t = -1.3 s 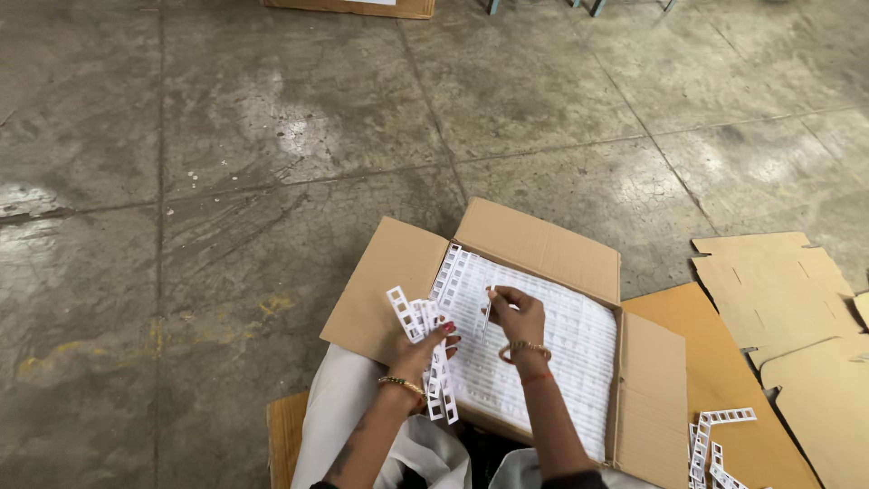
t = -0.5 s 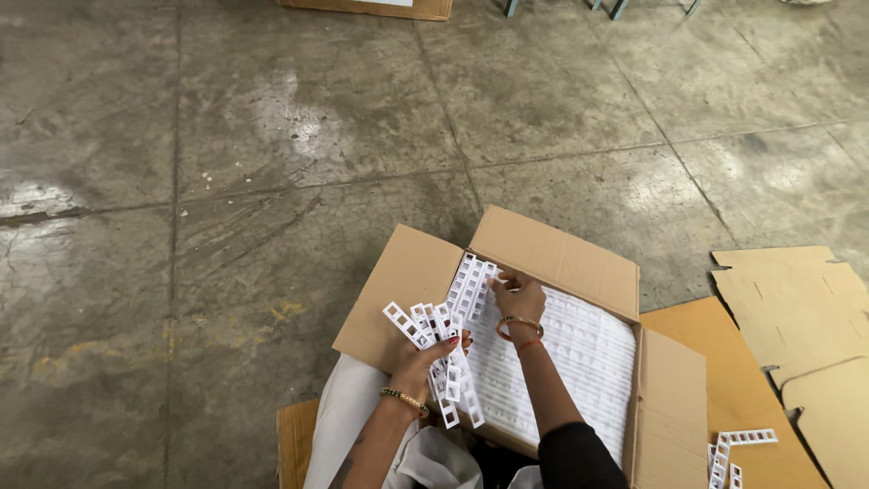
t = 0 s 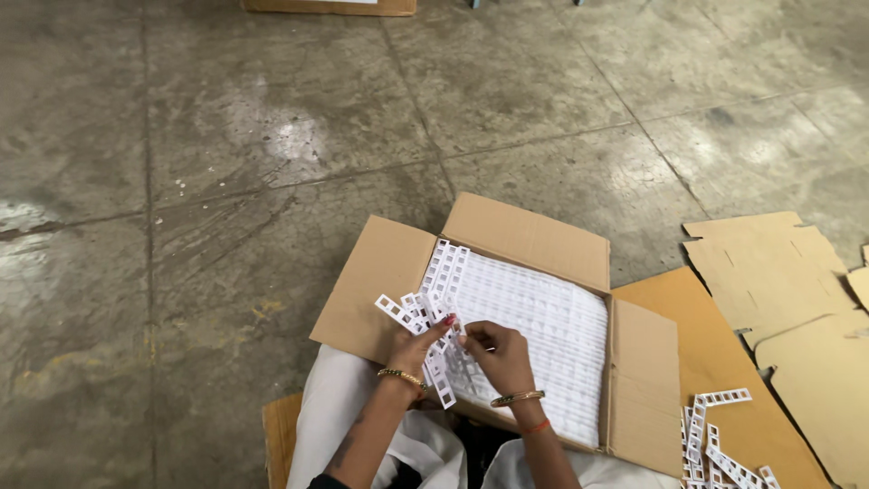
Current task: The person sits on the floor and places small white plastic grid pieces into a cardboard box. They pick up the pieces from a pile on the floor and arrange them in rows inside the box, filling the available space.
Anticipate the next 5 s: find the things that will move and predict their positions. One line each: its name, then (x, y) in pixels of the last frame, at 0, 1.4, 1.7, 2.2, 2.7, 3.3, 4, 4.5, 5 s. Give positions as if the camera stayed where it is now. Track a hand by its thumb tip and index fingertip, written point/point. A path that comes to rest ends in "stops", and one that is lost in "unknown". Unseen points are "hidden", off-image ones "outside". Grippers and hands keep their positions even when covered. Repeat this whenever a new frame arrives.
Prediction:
bunch of white plastic grid strips: (426, 340) (434, 335) (430, 346) (428, 346) (431, 347) (445, 341) stops
white plastic grid strip: (459, 346) (465, 282) stops
white plastic grid strip: hidden (462, 358) (491, 344) (484, 286) (479, 285) stops
white plastic grid strip: hidden hidden hidden hidden hidden (475, 352) (477, 338) (492, 293) (487, 292)
left hand: (449, 323)/(446, 314) (458, 324)/(453, 317) (449, 325)/(442, 312) (443, 328)/(441, 321) (448, 328)/(447, 324) (462, 323)/(461, 318) (460, 324)/(464, 317) (452, 322)/(456, 313) (457, 328)/(455, 316)
right hand: (461, 340)/(466, 333) (457, 350)/(464, 341) (488, 320)/(489, 319) (492, 272)/(492, 273) (485, 280)/(491, 274) (475, 337)/(484, 327) (476, 332)/(485, 319) (495, 296)/(504, 290) (487, 306)/(489, 302)

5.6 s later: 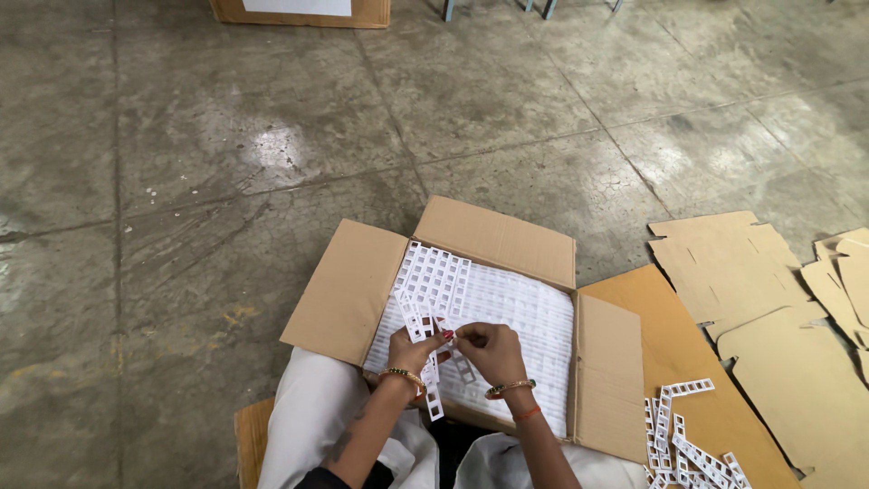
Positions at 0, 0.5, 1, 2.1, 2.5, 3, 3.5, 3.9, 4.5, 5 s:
bunch of white plastic grid strips: (425, 346) (412, 343) (419, 343) (444, 373) (443, 368) (419, 352) (429, 348) stops
white plastic grid strip: (459, 357) (487, 292) (478, 295) (467, 293) stops
white plastic grid strip: hidden hidden hidden (458, 346) (470, 347) (483, 299) stops
white plastic grid strip: hidden hidden hidden hidden hidden hidden hidden (456, 356) (500, 303) (495, 298)
left hand: (446, 335)/(442, 324) (420, 316)/(423, 317) (422, 323)/(428, 310) (463, 360)/(466, 340) (461, 356)/(462, 338) (423, 332)/(424, 317) (435, 324)/(433, 316) (446, 318)/(443, 313) (425, 320)/(429, 317) (433, 328)/(439, 322)
right hand: (458, 341)/(460, 336) (493, 284)/(494, 285) (489, 289)/(489, 287) (458, 336)/(466, 329) (471, 330)/(472, 322) (490, 293)/(497, 292) (485, 289)/(489, 289) (449, 362)/(454, 351) (508, 299)/(509, 295) (504, 295)/(504, 290)

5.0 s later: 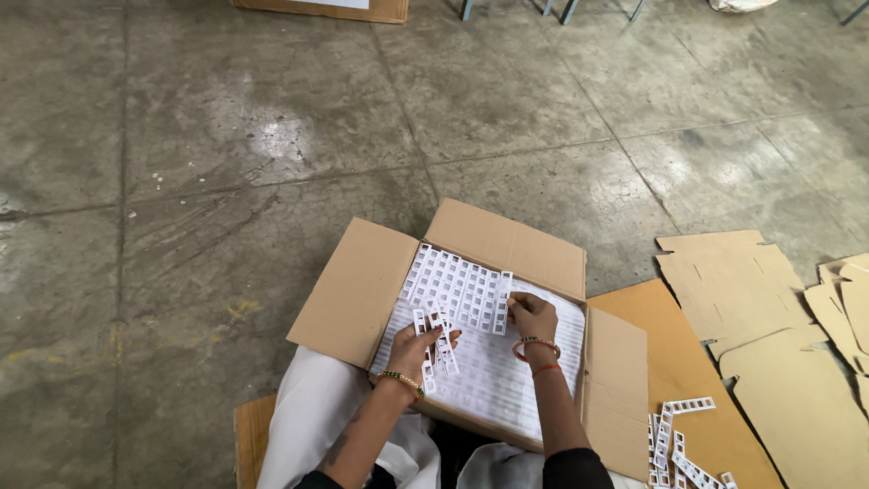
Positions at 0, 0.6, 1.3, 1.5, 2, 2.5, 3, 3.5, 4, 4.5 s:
bunch of white plastic grid strips: (433, 345) (451, 351) (442, 356) (440, 355) (443, 359) (447, 369) (445, 367) (453, 367) (454, 368) (477, 333)
white plastic grid strip: hidden (467, 352) (513, 309) stops
white plastic grid strip: hidden hidden hidden hidden (469, 356) (529, 310) (522, 314) (520, 314) (520, 313) (526, 301)
left hand: (439, 331)/(445, 324) (458, 336)/(459, 327) (450, 336)/(451, 327) (449, 335)/(450, 327) (459, 338)/(463, 328) (455, 335)/(454, 330) (442, 328)/(458, 328) (448, 327)/(464, 326) (449, 326)/(465, 325) (468, 316)/(483, 314)
right hand: (511, 300)/(511, 296) (474, 330)/(473, 330) (519, 297)/(519, 296) (514, 297)/(515, 297) (483, 343)/(482, 338) (527, 313)/(531, 311) (523, 314)/(532, 310) (522, 316)/(525, 315) (523, 315)/(524, 314) (484, 338)/(480, 335)

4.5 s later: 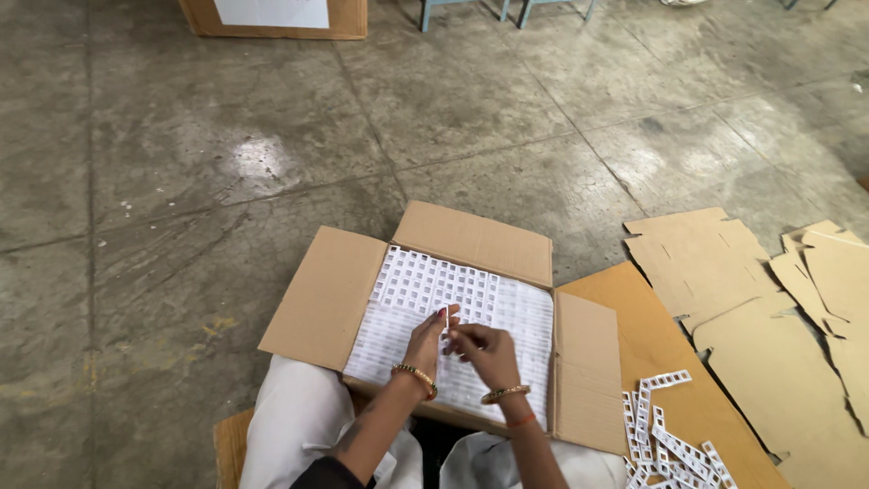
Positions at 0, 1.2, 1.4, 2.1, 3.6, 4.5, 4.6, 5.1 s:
bunch of white plastic grid strips: (447, 326) (496, 297) stops
bunch of white plastic grid strips: hidden (679, 442) (681, 441) (654, 485) (634, 474) (511, 391) (527, 393) (517, 379)
left hand: (443, 312)/(458, 310) (405, 318)/(426, 325) (396, 324)/(413, 330) (396, 343)/(411, 348) (555, 419)/(557, 396) (543, 374)/(519, 332) (575, 411)/(548, 354) (544, 392)/(543, 380)
right hand: (458, 331)/(454, 329) (604, 346)/(620, 342) (662, 430)/(711, 423) outside/(664, 470) (608, 463)/(606, 462) (572, 433)/(535, 412) (578, 429)/(549, 407) (553, 406)/(535, 386)

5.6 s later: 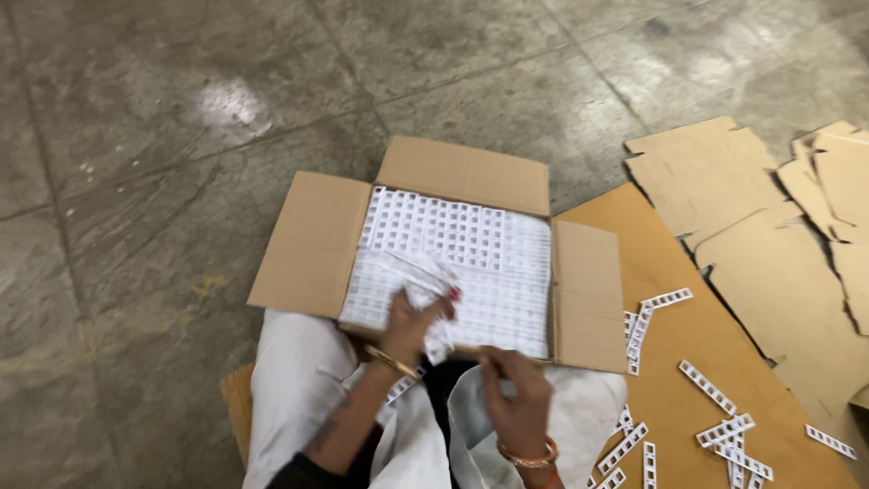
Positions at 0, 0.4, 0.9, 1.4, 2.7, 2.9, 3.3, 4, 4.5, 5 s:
bunch of white plastic grid strips: (430, 299) (340, 283) (371, 294) (379, 292) (382, 297) (383, 298) (418, 300) (451, 302) (431, 315) (421, 315)
white plastic grid strip: (401, 387) (390, 403) (515, 279) (505, 246) (492, 241) stops
white plastic grid strip: hidden hidden hidden hidden hidden hidden hidden (466, 274) (535, 250) (516, 248)
left hand: (450, 300)/(452, 294) (368, 285)/(363, 271) (394, 290)/(393, 279) (402, 292)/(402, 284) (405, 296)/(403, 287) (407, 298)/(406, 290) (438, 301)/(437, 294) (472, 310)/(463, 298) (456, 303)/(450, 298) (446, 301)/(442, 298)
right hand: (488, 362)/(489, 353) (406, 388)/(402, 387) (518, 269)/(525, 260) (516, 246)/(520, 243) (514, 246)/(512, 248) (510, 249)/(509, 252) (463, 254)/(461, 247) (463, 285)/(474, 274) (539, 254)/(540, 247) (524, 244)/(525, 240)

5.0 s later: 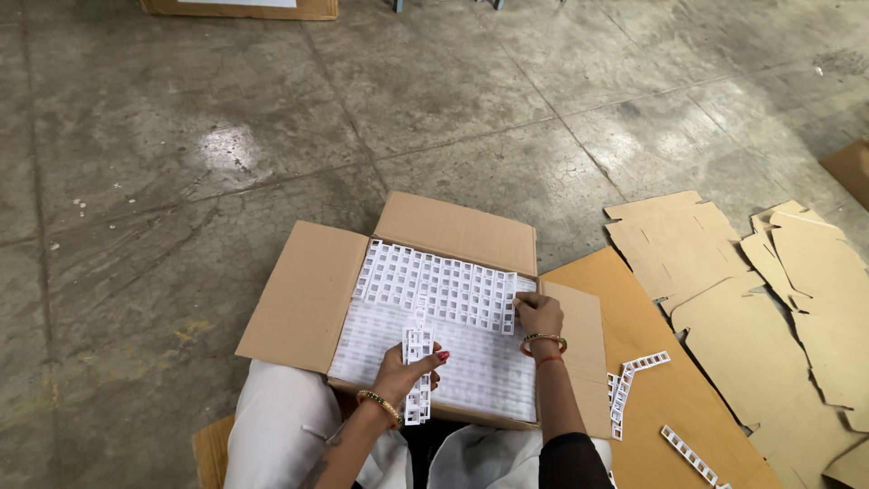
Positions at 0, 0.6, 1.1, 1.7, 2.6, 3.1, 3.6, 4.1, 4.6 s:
bunch of white plastic grid strips: (418, 369) (427, 356) (432, 354) (424, 360) (438, 356) (440, 354) (442, 360) (421, 362) (421, 359)
white plastic grid strip: hidden hidden (450, 357) (522, 304) (522, 301) (531, 303) stops
left hand: (444, 356)/(439, 353) (430, 349)/(435, 333) (447, 341)/(446, 331) (436, 348)/(434, 333) (449, 348)/(447, 336) (462, 341)/(451, 330) (462, 349)/(457, 340) (441, 350)/(436, 342) (442, 347)/(435, 340)
right hand: (517, 299)/(518, 295) (472, 332)/(471, 322) (452, 365)/(457, 354) (530, 306)/(533, 303) (522, 311)/(519, 305) (460, 357)/(467, 344) (508, 337)/(514, 328) (531, 305)/(539, 303) (535, 309)/(534, 303)

